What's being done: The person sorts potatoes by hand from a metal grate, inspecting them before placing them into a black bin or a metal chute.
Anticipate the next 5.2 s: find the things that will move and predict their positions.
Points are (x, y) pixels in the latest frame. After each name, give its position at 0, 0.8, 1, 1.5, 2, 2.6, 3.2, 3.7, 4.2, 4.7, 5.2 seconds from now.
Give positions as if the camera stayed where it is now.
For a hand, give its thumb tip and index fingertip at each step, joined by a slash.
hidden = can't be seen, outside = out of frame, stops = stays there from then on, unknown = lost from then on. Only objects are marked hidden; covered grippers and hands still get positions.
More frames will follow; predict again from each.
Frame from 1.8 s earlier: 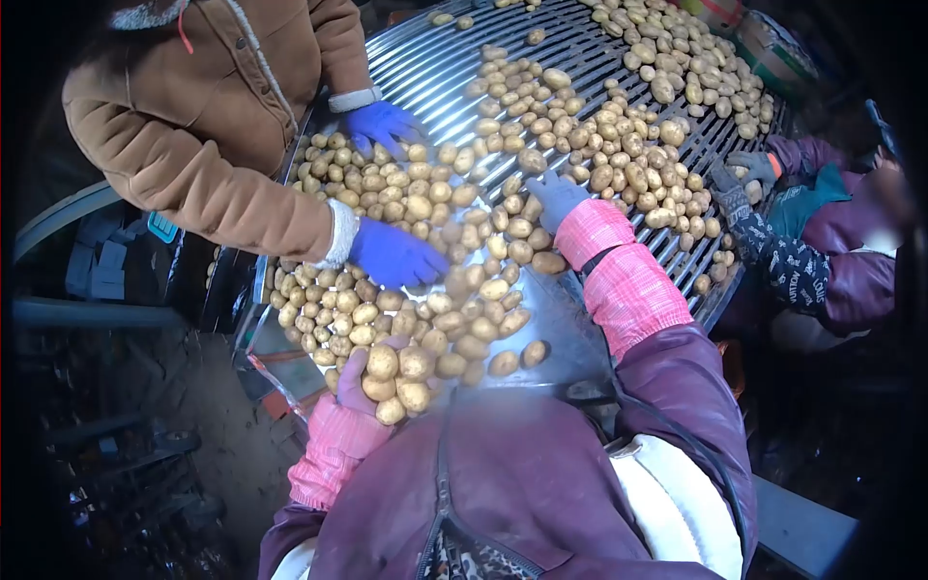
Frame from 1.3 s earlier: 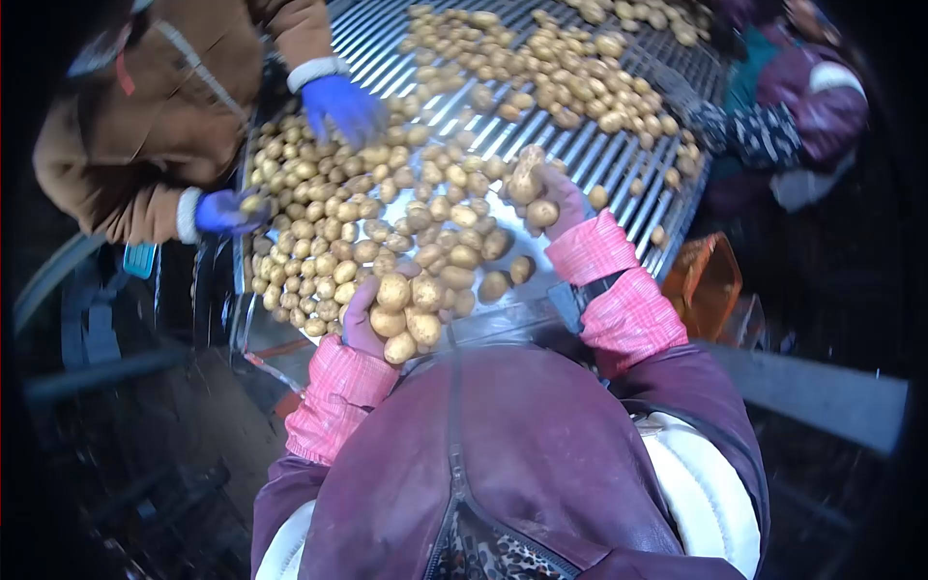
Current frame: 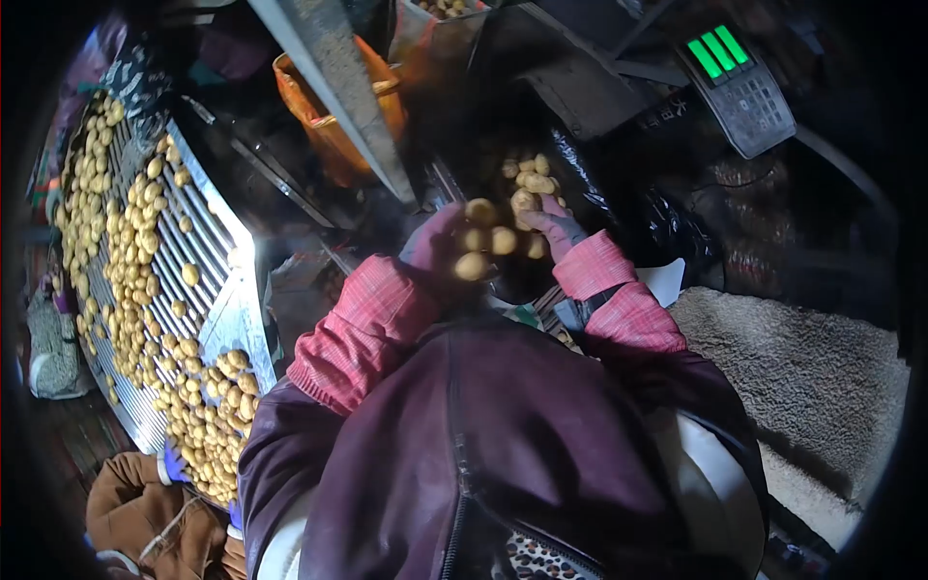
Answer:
left hand: (466, 220)/(488, 218) (265, 251)/(239, 215) (266, 248)/(239, 213) (267, 249)/(240, 215) (268, 247)/(245, 214) (266, 247)/(241, 213) stops
right hand: (522, 216)/(518, 193) (517, 208)/(518, 190) (523, 212)/(523, 196) (412, 94)/(416, 74) (539, 231)/(546, 197) (488, 205)/(493, 189) (520, 181)/(537, 156) (505, 205)/(505, 202) (531, 268)/(526, 266) (474, 145)/(471, 130) (458, 158)/(446, 147)

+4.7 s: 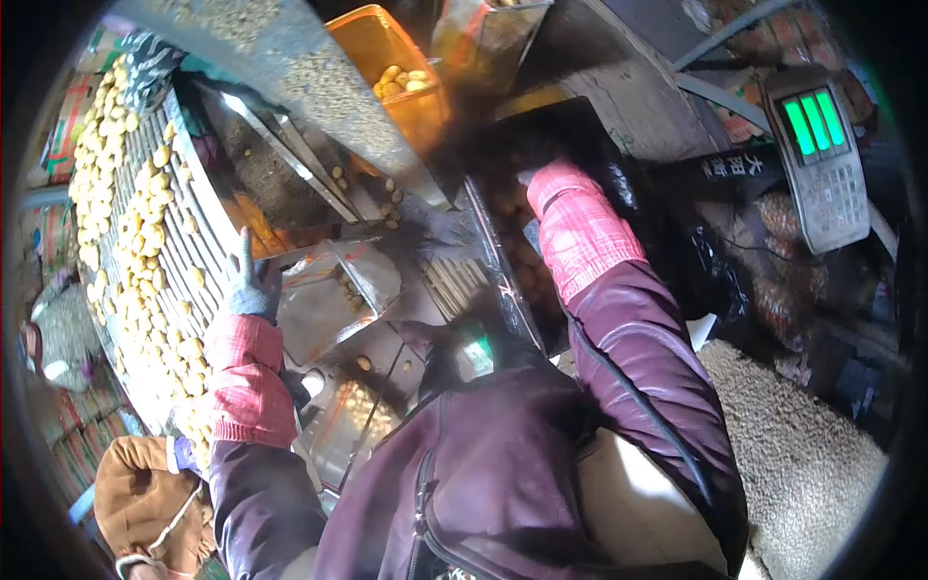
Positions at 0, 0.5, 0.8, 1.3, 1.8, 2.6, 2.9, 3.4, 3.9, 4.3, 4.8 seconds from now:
single yellow potato: hidden hidden hidden (189, 289) (189, 289) (189, 289) (210, 330) hidden hidden hidden hidden
handful of yellow potatoes: hidden hidden hidden hidden hidden hidden hidden hidden (232, 450) (216, 451) (213, 441)
left hand: (270, 265)/(244, 230) (271, 268)/(234, 234) (309, 352)/(252, 335) (293, 459)/(266, 452) (262, 461)/(248, 453) (257, 446)/(240, 439) (255, 447)/(242, 439) (251, 451)/(246, 441) (219, 451)/(224, 441) (204, 444)/(209, 442) (203, 434)/(207, 425)
right hand: (516, 161)/(515, 142) (496, 188)/(484, 170) (294, 289)/(267, 274) (236, 351)/(228, 340) (232, 350)/(226, 339) (241, 285)/(236, 285) (189, 348)/(187, 335) (188, 358)/(181, 352) (179, 358)/(165, 342) (137, 336)/(132, 321) (132, 284)/(127, 263)

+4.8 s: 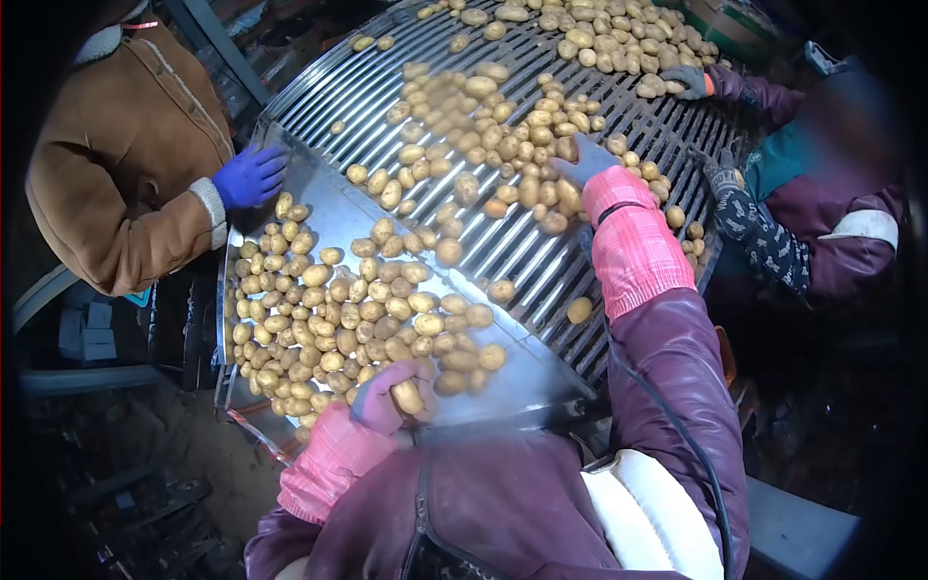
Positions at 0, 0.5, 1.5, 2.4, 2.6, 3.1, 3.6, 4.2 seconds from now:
handful of yellow potatoes: (410, 396) (406, 414) (376, 376) (392, 389) (396, 400) (410, 438) (383, 465) (362, 476)
left hand: (405, 367)/(428, 379) (397, 385)/(416, 385) (349, 339)/(387, 335) (363, 344)/(410, 330) (367, 360)/(415, 352) (392, 409)/(429, 398) (349, 438)/(388, 429) (320, 457)/(361, 436)
right hand: (553, 160)/(568, 139) (501, 291)/(505, 252) (433, 202)/(434, 177) (477, 256)/(466, 221) (473, 361)/(451, 337) (416, 420)/(402, 389) (475, 301)/(490, 258) (431, 291)/(417, 270)

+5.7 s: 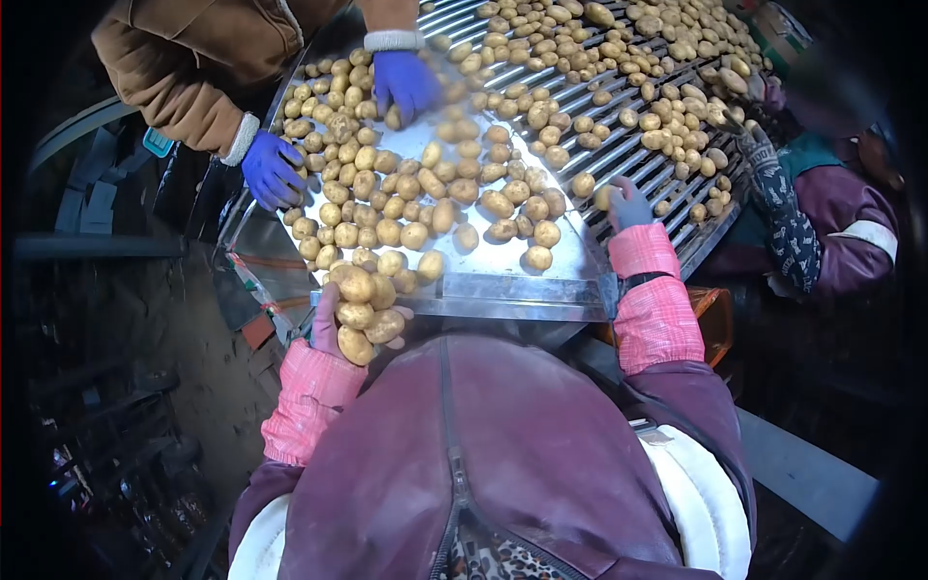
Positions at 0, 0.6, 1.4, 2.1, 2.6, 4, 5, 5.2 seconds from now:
handful of yellow potatoes: (364, 309) (328, 341) (321, 340) (377, 291) (594, 413) hidden hidden hidden
pair of yellow potatoes: hidden hidden hidden (508, 270) (641, 438) hidden hidden hidden
left hand: (322, 283)/(373, 266) (281, 320)/(325, 296) (277, 320)/(317, 296) (349, 247)/(404, 249) (625, 378)/(615, 397) (476, 370)/(480, 336) (390, 314)/(406, 293) (409, 321)/(421, 289)
right hand: (611, 191)/(614, 174) (491, 205)/(476, 187) (425, 242)/(413, 227) (531, 232)/(491, 236) (662, 420)/(637, 416) (589, 289)/(598, 266) (503, 237)/(544, 184) (462, 215)/(496, 162)

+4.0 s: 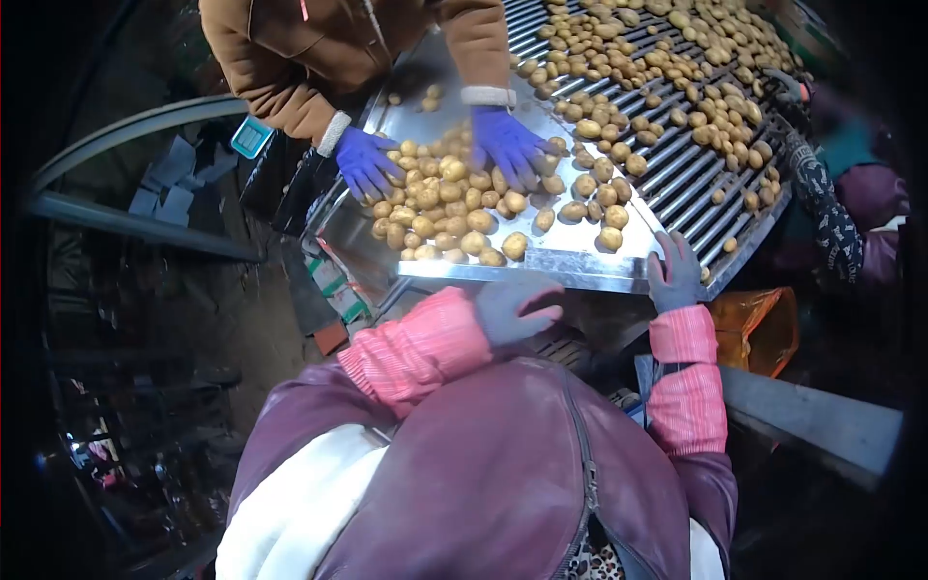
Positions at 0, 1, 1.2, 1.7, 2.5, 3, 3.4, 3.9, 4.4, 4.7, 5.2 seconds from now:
handful of yellow potatoes: hidden hidden hidden hidden hidden (514, 192) hidden hidden hidden hidden (460, 246)
left hand: (555, 318)/(558, 288) (477, 273)/(493, 252) (493, 284)/(505, 255) (495, 253)/(495, 221) (528, 155)/(538, 165) (509, 167)/(527, 178) (528, 232)/(533, 238) (523, 231)/(529, 227) (549, 254)/(547, 248) (505, 237)/(514, 234) (465, 220)/(480, 219)
right hand: (654, 259)/(661, 236) (577, 214)/(609, 170) (541, 196)/(567, 152) (595, 162)/(609, 132) (586, 150)/(590, 137) (570, 147)/(564, 130) (594, 142)/(592, 132) (697, 299)/(690, 302) (640, 257)/(632, 263) (567, 157)/(567, 139) (565, 205)/(565, 181)

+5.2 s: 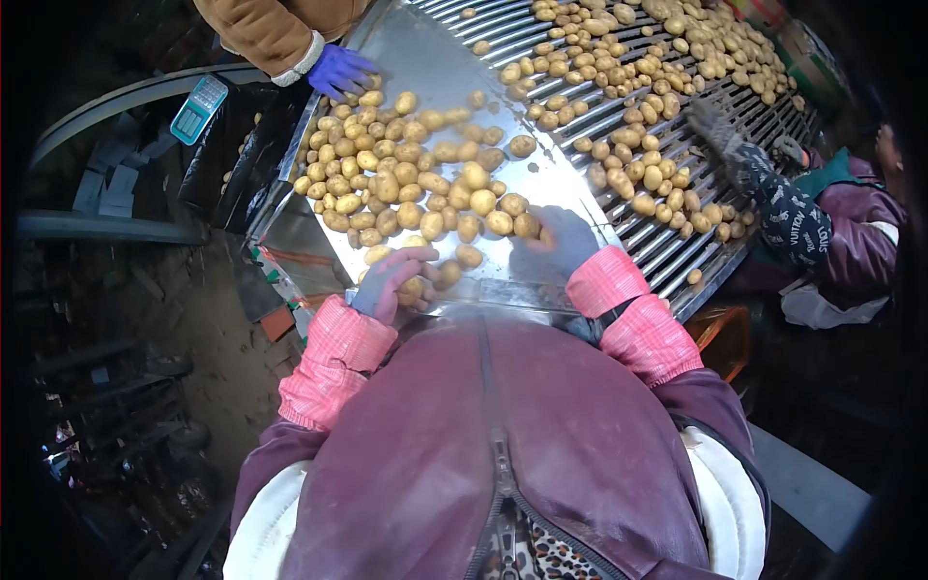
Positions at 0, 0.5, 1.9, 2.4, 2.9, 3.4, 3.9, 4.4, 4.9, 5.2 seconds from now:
handful of yellow potatoes: (412, 290) (410, 291) (370, 263) (364, 290) (364, 287) (428, 258) (470, 237) (483, 230) stops
left hand: (419, 263)/(435, 257) (414, 263)/(431, 251) (337, 235)/(376, 220) (326, 263)/(370, 250) (318, 260)/(363, 226) (386, 219)/(442, 207) (438, 192)/(494, 192) (458, 185)/(510, 191) (461, 185)/(506, 196) (465, 181)/(511, 191)
right hand: (529, 236)/(532, 207) (472, 212)/(471, 197) (461, 178)/(459, 140) (398, 168)/(386, 156) (393, 239)/(384, 205) (476, 236)/(471, 195) (665, 176)/(685, 170) (588, 190)/(591, 165) (650, 150)/(650, 140) (679, 131)/(692, 108)

